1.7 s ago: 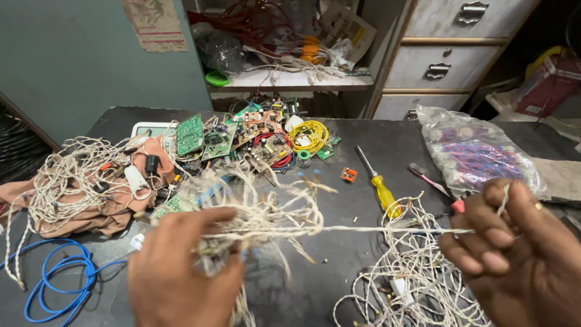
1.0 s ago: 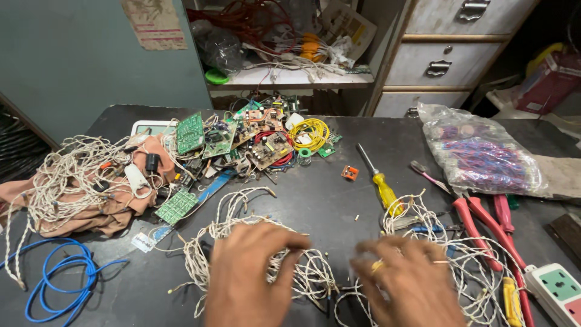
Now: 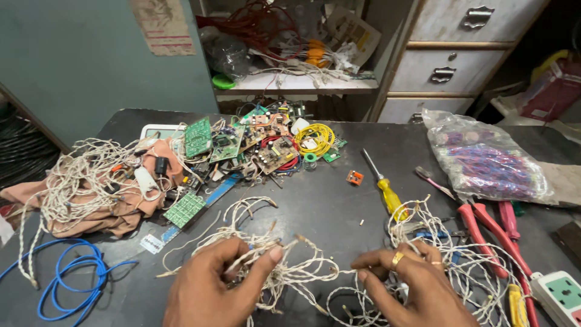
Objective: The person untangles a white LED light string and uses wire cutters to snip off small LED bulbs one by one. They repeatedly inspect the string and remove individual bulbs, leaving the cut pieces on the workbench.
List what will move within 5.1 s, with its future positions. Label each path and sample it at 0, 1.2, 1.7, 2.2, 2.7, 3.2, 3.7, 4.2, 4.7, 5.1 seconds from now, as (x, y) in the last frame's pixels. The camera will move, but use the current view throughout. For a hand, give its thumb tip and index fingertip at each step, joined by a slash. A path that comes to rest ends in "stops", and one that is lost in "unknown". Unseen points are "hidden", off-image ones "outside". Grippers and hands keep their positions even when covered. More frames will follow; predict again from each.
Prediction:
tangled bundle of white LED string: (254, 259) (247, 267) (272, 268) (280, 265) (275, 270) (258, 273) (261, 275) (275, 275) (264, 276) (283, 275)
left hand: (268, 260)/(247, 273) (317, 296)/(318, 280) (281, 297)/(281, 286) (296, 293)/(280, 270) (256, 267)/(240, 241) (163, 261)/(161, 231) (241, 271)/(224, 251) (250, 293)/(243, 278) (302, 297)/(291, 288) (259, 257)/(246, 260)
right hand: (364, 281)/(358, 268) (369, 291)/(368, 286) (388, 284)/(392, 276) (331, 305)/(332, 295) (349, 281)/(348, 269) (350, 294)/(347, 285) (352, 297)/(353, 288) (366, 311)/(363, 294) (316, 320)/(314, 311) (333, 309)/(336, 304)

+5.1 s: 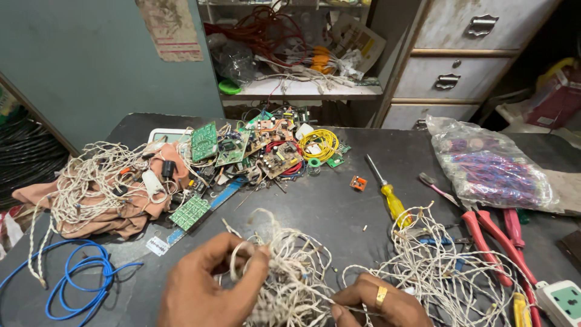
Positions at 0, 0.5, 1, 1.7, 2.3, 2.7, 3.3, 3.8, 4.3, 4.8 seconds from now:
tangled bundle of white LED string: (286, 277) (283, 274) (299, 288) (301, 287) (290, 275) (282, 279) (288, 271) (293, 266) (270, 261) (239, 271)
left hand: (262, 259)/(250, 261) (307, 309)/(325, 277) (295, 308)/(286, 325) (290, 290)/(279, 284) (287, 281)/(266, 257) (255, 245)/(258, 236) (232, 266)/(229, 257) outside/(303, 273) (226, 231)/(238, 231) (197, 250)/(183, 248)
right hand: (336, 312)/(339, 307) outside (332, 298)/(337, 299) outside/(313, 320) (322, 303)/(323, 299) (319, 325)/(311, 315) (320, 309)/(327, 304) (324, 322)/(317, 301) (344, 282)/(340, 274) (390, 255)/(386, 247)

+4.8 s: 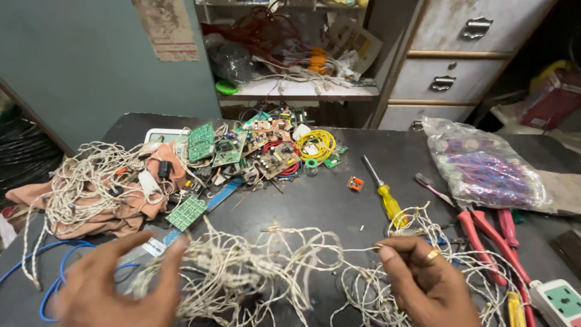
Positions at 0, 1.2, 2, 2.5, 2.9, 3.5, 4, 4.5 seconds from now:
tangled bundle of white LED string: (241, 272) (266, 264) (253, 271) (262, 273) (205, 272) (212, 261) hidden hidden
left hand: (199, 251)/(185, 250) (231, 224)/(241, 242) (286, 240)/(284, 254) (266, 263)/(241, 286) (95, 229)/(121, 243) (216, 288)/(189, 250) (231, 247)/(195, 210) (283, 241)/(250, 205)
right hand: (391, 256)/(386, 248) (419, 235)/(411, 240) (333, 308)/(333, 266) (504, 205)/(501, 220) (509, 216)/(496, 223) (438, 238)/(428, 244) (444, 239)/(430, 255) (453, 254)/(446, 266)

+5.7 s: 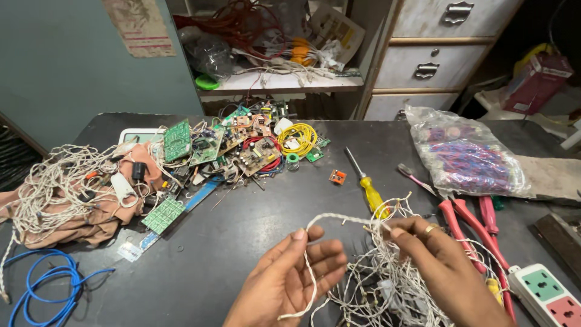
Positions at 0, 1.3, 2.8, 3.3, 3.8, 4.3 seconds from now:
left hand: (293, 235)/(317, 237) (304, 241)/(313, 243) (242, 236)/(201, 205) (296, 249)/(300, 246) (147, 244)/(148, 245) (308, 284)/(301, 265)
right hand: (399, 239)/(387, 231) (341, 284)/(347, 257) (372, 265)/(358, 261) (364, 263)/(356, 259) (357, 281)/(353, 265) (348, 279)/(346, 250)

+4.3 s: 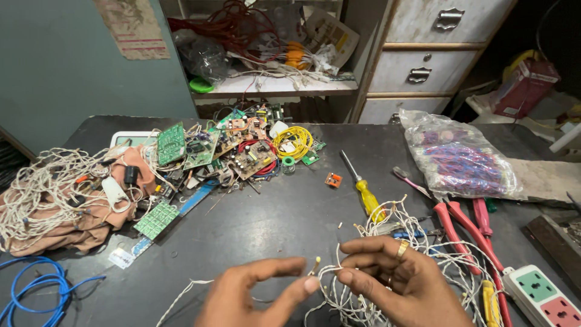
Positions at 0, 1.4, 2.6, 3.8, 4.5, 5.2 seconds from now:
left hand: (310, 285)/(303, 265) (349, 267)/(349, 261) (338, 259)/(338, 244) (332, 254)/(327, 254) (333, 264)/(336, 248) (337, 270)/(342, 246)
right hand: (351, 280)/(348, 250) (367, 257)/(354, 257) (380, 247)/(366, 237) (373, 247)/(356, 244) stops

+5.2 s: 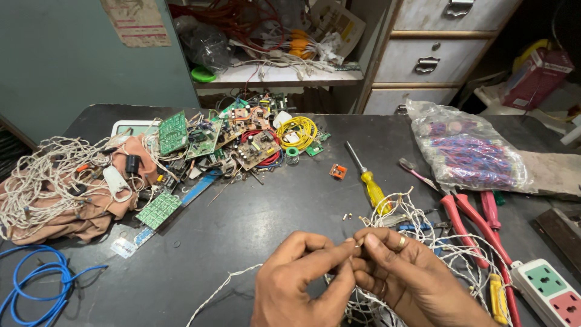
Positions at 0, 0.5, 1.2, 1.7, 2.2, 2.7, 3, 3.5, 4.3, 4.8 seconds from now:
left hand: (344, 266)/(349, 241) (344, 264)/(348, 241) (341, 262)/(346, 234) (340, 256)/(336, 226) (339, 257)/(341, 232) (343, 252)/(345, 238) (344, 254)/(341, 245) (342, 259)/(341, 248) (339, 265)/(336, 257) (299, 236)/(294, 232)
right hand: (378, 243)/(360, 239) (376, 243)/(358, 239) (374, 245)/(357, 240) (368, 251)/(356, 242) (369, 248)/(355, 239) (367, 253)/(353, 244) (363, 252)/(354, 248) (360, 260)/(355, 255) (365, 252)/(368, 242) (379, 258)/(392, 224)

